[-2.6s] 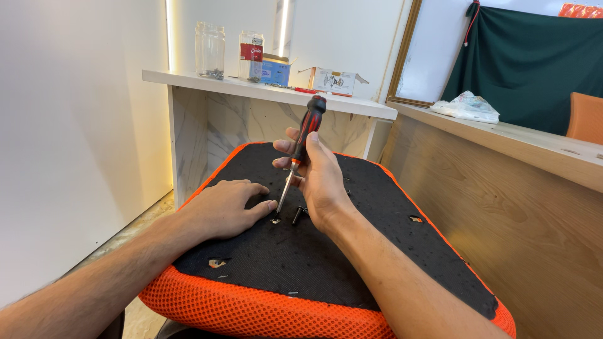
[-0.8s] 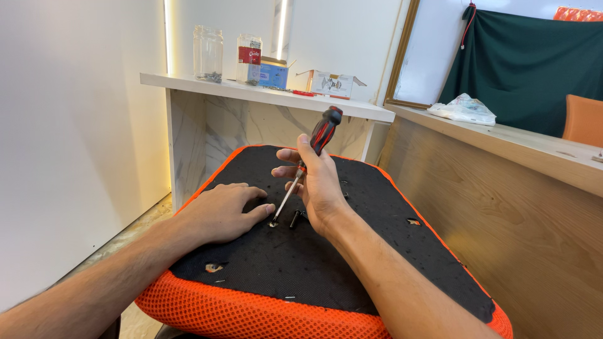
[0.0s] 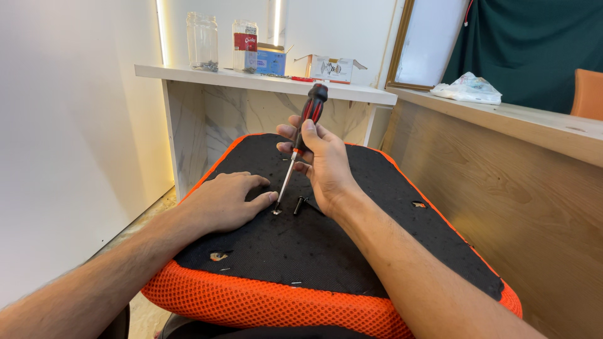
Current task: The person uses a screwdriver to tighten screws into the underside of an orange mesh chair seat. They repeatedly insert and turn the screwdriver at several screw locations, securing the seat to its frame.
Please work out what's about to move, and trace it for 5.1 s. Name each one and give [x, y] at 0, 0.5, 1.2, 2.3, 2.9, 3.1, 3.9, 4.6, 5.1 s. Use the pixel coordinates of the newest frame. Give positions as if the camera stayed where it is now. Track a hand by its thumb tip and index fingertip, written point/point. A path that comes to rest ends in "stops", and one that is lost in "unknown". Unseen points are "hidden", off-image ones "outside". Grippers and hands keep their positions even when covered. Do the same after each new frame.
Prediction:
red and black screwdriver: [301, 138] [305, 139] [308, 139] [309, 141] [308, 142] [299, 138] [342, 137] [376, 169] [403, 181]
left hand: [274, 198]/[265, 186] [273, 195]/[265, 185] [274, 196]/[266, 186] [277, 189]/[268, 180] [280, 189]/[272, 176] [279, 189]/[273, 174] [298, 212]/[296, 199] [296, 218]/[288, 197] [283, 214]/[290, 194]
right hand: [308, 120]/[292, 121] [314, 119]/[296, 121] [300, 120]/[294, 131] [305, 123]/[294, 128] [318, 121]/[296, 124] [312, 121]/[290, 121] [360, 118]/[342, 117] [396, 149]/[372, 150] [417, 171]/[399, 167]

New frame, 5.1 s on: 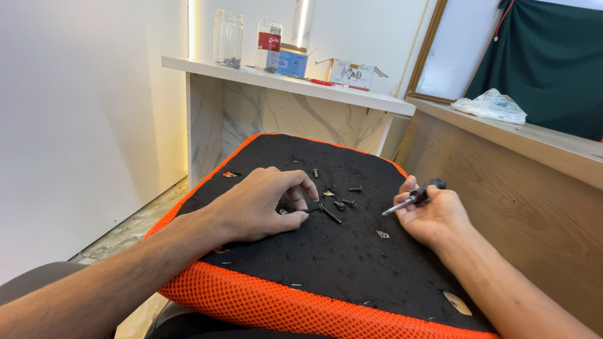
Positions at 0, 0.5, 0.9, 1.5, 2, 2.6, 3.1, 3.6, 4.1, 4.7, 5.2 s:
red and black screwdriver: [416, 196] [471, 210] [466, 216] [467, 219] [464, 222] [465, 214] [463, 209] [462, 211] [462, 216] [463, 211] [473, 205]
black bolt: [313, 209] [307, 198] [353, 187] [422, 203] [414, 208] [421, 209] [420, 208] [422, 204] [395, 250] [421, 234] [419, 253]
left hand: [302, 217]/[310, 198] [302, 204]/[317, 193] [349, 191]/[350, 181] [432, 195]/[423, 188] [424, 202]/[421, 195] [428, 217]/[428, 206] [428, 215]/[427, 205] [430, 197]/[424, 192] [409, 240]/[405, 235] [436, 232]/[430, 218] [433, 258]/[434, 241]
right hand: [432, 187]/[414, 181] [479, 192]/[474, 198] [471, 199]/[462, 203] [471, 200]/[466, 208] [470, 202]/[465, 209] [478, 194]/[463, 200] [484, 193]/[463, 197] [485, 194]/[462, 199] [458, 203]/[458, 209] [463, 196]/[458, 201] [472, 191]/[467, 196]

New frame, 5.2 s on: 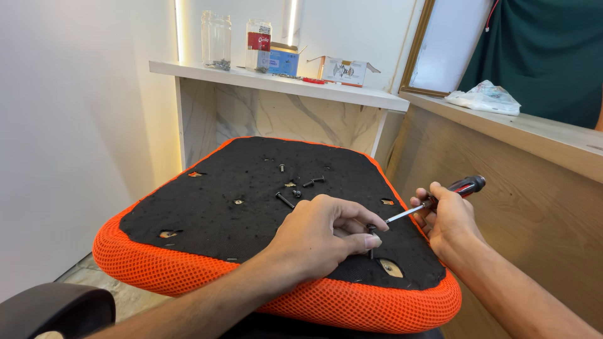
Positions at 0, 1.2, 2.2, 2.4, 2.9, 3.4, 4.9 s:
red and black screwdriver: [437, 198] [469, 149] [460, 151] [467, 149] [463, 148] [454, 147] [387, 146]
black bolt: [372, 243] [396, 247] [392, 247] [393, 247] [392, 249] [392, 252] [392, 254]
left hand: [375, 245]/[380, 230] [399, 255]/[400, 242] [399, 252]/[405, 237] [401, 254]/[409, 241] [399, 256]/[410, 243] [400, 259]/[407, 247] [402, 245]/[394, 255]
right hand: [436, 184]/[431, 190] [502, 119]/[472, 117] [467, 121]/[455, 112] [477, 118]/[466, 107] [474, 117]/[459, 104] [460, 116]/[449, 106] [403, 118]/[369, 129]

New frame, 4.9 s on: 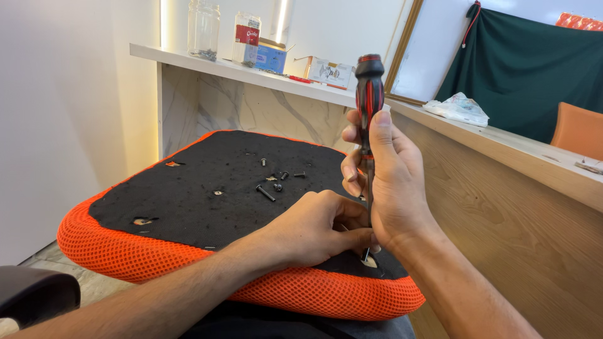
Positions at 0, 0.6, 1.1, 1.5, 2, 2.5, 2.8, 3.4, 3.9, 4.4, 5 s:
red and black screwdriver: [369, 143] [384, 145] [376, 141] [381, 142] [397, 145] [396, 145] [391, 145] [392, 143] [383, 145] [380, 143] [386, 148]
left hand: [378, 240]/[369, 250] [380, 240]/[369, 246] [372, 254]/[372, 245] [371, 252]/[358, 250] [371, 251]/[372, 242] [372, 251]/[373, 243] [372, 253]/[372, 247] [373, 253]/[373, 244] [378, 239]/[344, 255] [373, 243]/[356, 250] [369, 253]/[365, 247]
right hand: [386, 116]/[353, 126] [392, 106]/[367, 119] [394, 102]/[348, 117] [397, 106]/[357, 120] [428, 105]/[374, 116] [433, 103]/[371, 113] [401, 112]/[377, 123] [425, 109]/[369, 113] [408, 119]/[366, 124] [384, 126]/[364, 134] [413, 113]/[361, 121]

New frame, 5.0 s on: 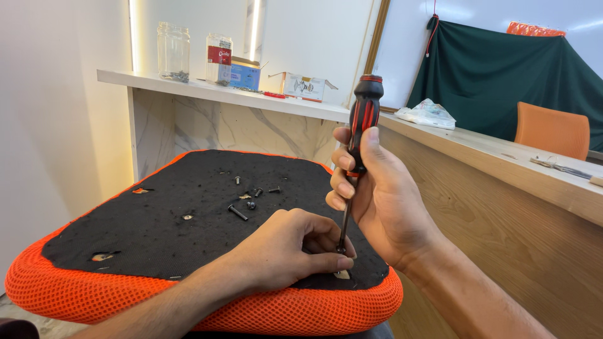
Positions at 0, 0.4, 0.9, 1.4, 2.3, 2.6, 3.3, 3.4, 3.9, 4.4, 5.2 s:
left hand: [348, 264]/[345, 257] [349, 264]/[339, 254] [343, 272]/[330, 262] [343, 274]/[328, 263] [351, 262]/[336, 257] [349, 260]/[338, 255] [347, 258]/[340, 231] [344, 263]/[340, 230] [345, 265]/[340, 247] [343, 266]/[336, 247] [341, 267]/[328, 258]
right hand: [377, 123]/[331, 133] [368, 122]/[322, 135] [379, 119]/[326, 123] [377, 133]/[338, 140] [360, 136]/[328, 142] [371, 128]/[328, 137] [380, 125]/[332, 130] [377, 131]/[337, 138] [369, 130]/[337, 139] [366, 128]/[341, 137] [352, 127]/[334, 147]

